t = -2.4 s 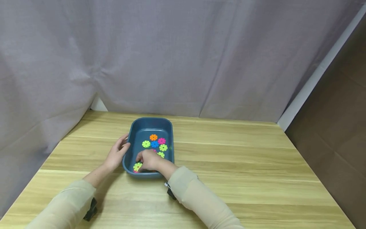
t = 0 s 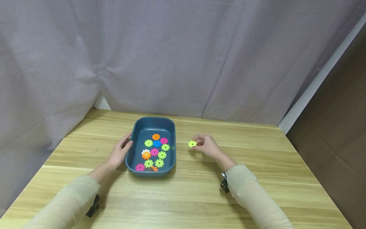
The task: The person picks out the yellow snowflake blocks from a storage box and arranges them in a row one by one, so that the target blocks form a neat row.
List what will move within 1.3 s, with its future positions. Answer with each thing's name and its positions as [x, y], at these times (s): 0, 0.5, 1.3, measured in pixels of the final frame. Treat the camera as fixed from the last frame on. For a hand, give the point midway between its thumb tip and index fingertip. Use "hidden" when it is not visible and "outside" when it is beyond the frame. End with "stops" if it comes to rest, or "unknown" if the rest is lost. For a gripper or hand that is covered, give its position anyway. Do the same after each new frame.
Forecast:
yellow snowflake block: [192, 144] [193, 151] [193, 152]

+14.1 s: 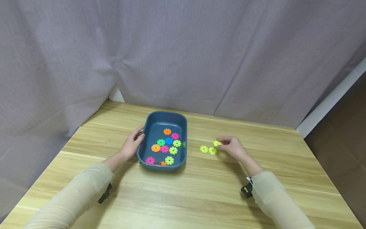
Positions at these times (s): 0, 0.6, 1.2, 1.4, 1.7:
yellow snowflake block: [217, 143] [222, 151] [222, 153] [222, 153] hidden
right hand: [222, 143] [227, 150] [222, 142] [211, 135] unknown

